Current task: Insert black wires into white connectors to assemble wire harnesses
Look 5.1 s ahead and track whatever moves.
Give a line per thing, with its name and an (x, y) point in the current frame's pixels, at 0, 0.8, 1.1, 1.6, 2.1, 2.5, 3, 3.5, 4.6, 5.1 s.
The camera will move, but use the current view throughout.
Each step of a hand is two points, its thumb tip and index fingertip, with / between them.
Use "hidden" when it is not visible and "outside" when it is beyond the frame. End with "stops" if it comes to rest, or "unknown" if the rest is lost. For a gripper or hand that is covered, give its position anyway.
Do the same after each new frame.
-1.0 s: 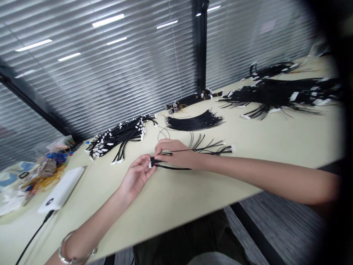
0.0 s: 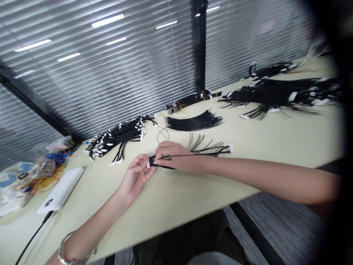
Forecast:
black wire harness with white connectors and many loose wires: (191, 154) (193, 156) (192, 156) (181, 163) (181, 163) (181, 163) (181, 162) (176, 160) (178, 163) (189, 159)
single black wire: hidden hidden hidden (164, 141) (162, 144) (164, 142) (182, 131) (188, 125) (170, 126) (177, 137)
left hand: (149, 162)/(147, 158) (150, 164)/(147, 161) (149, 162)/(147, 160) (148, 163)/(147, 159) (149, 164)/(147, 160) (148, 163)/(148, 159) (146, 163)/(146, 159) (138, 161)/(136, 159) (148, 161)/(146, 158) (145, 160)/(143, 157)
right hand: (157, 163)/(158, 164) (158, 166)/(158, 168) (156, 162)/(158, 165) (167, 130)/(167, 137) (165, 145)/(160, 147) (163, 147)/(161, 151) (180, 120)/(176, 115) (188, 113)/(189, 108) (160, 138)/(158, 140) (154, 159)/(153, 158)

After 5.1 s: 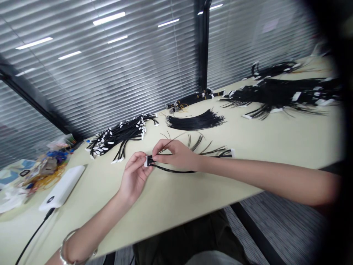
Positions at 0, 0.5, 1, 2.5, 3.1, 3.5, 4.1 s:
single black wire: (179, 136) (188, 146) (189, 152) (192, 162) (193, 166) (193, 166) (193, 169)
left hand: (146, 158)/(144, 155) (145, 159)/(145, 155) (145, 158)/(144, 155) (146, 158)/(144, 155) (144, 160)/(150, 155) (146, 162)/(149, 156) (148, 161)/(152, 156)
right hand: (155, 158)/(154, 157) (156, 160)/(157, 158) (156, 160)/(159, 159) (157, 165)/(161, 167) (158, 169)/(162, 170) (158, 169)/(163, 171) (157, 171)/(157, 172)

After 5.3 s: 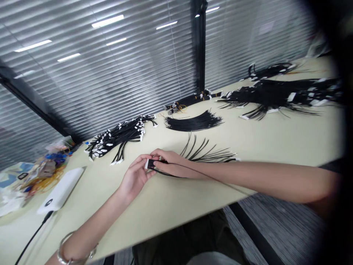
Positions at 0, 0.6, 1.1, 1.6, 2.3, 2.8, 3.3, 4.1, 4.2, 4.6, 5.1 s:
black wire harness with white connectors and many loose wires: (192, 160) (185, 169) stops
single black wire: (199, 172) (192, 143) (189, 142) (188, 141) (193, 142) (191, 142) (193, 143) (197, 143) (194, 143) (197, 143) (194, 142)
left hand: (147, 160)/(151, 157) (148, 161)/(153, 158) (149, 161)/(154, 160) (149, 162)/(154, 160) (149, 161)/(154, 160) (149, 161)/(154, 160) (149, 162)/(153, 161) (153, 167)/(154, 161) (156, 171)/(155, 163) (158, 171)/(158, 159) (160, 174)/(161, 160)
right hand: (155, 163)/(151, 159) (156, 164)/(155, 160) stops

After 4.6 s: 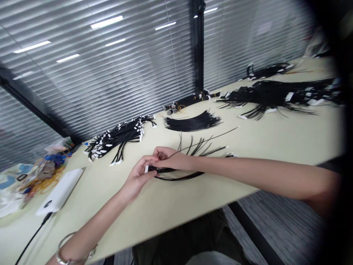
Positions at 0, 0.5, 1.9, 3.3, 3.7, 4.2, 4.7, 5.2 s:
single black wire: (196, 144) (193, 142) (198, 145) (199, 146) (199, 147) (199, 147) (200, 147) (201, 150)

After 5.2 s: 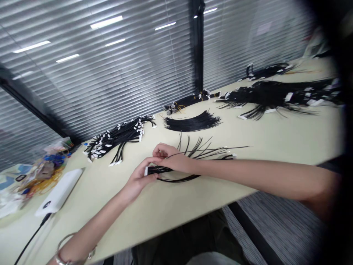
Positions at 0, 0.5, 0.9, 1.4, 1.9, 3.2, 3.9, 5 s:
black wire harness with white connectors and many loose wires: (185, 173) (185, 173) (185, 172) (168, 165) (149, 163) (171, 156) (147, 149) (234, 114)
left hand: (157, 175)/(161, 161) (158, 175)/(161, 161) (157, 173)/(159, 160) (141, 162)/(140, 155) (125, 160)/(123, 154) (144, 161)/(143, 158) (120, 152)/(118, 148) (118, 159)/(120, 155)
right hand: (155, 161)/(157, 159) (156, 163)/(156, 161) (153, 162)/(155, 160) (156, 154)/(150, 158) (157, 157)/(154, 159) (156, 165)/(156, 159) (175, 143)/(170, 142) unknown

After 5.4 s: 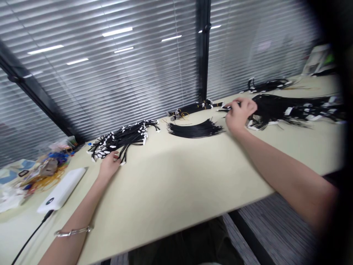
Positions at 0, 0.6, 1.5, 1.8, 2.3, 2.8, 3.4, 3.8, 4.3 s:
thin black wire harness with white connectors: (122, 151) (131, 153) (155, 159) (158, 154) (181, 162) (180, 162) (184, 162) stops
right hand: (234, 112)/(228, 106) (183, 141)/(179, 143) (184, 139)/(179, 141) (180, 141)/(172, 141) (155, 174)/(155, 163) (159, 166)/(153, 157) (159, 166)/(157, 165) stops

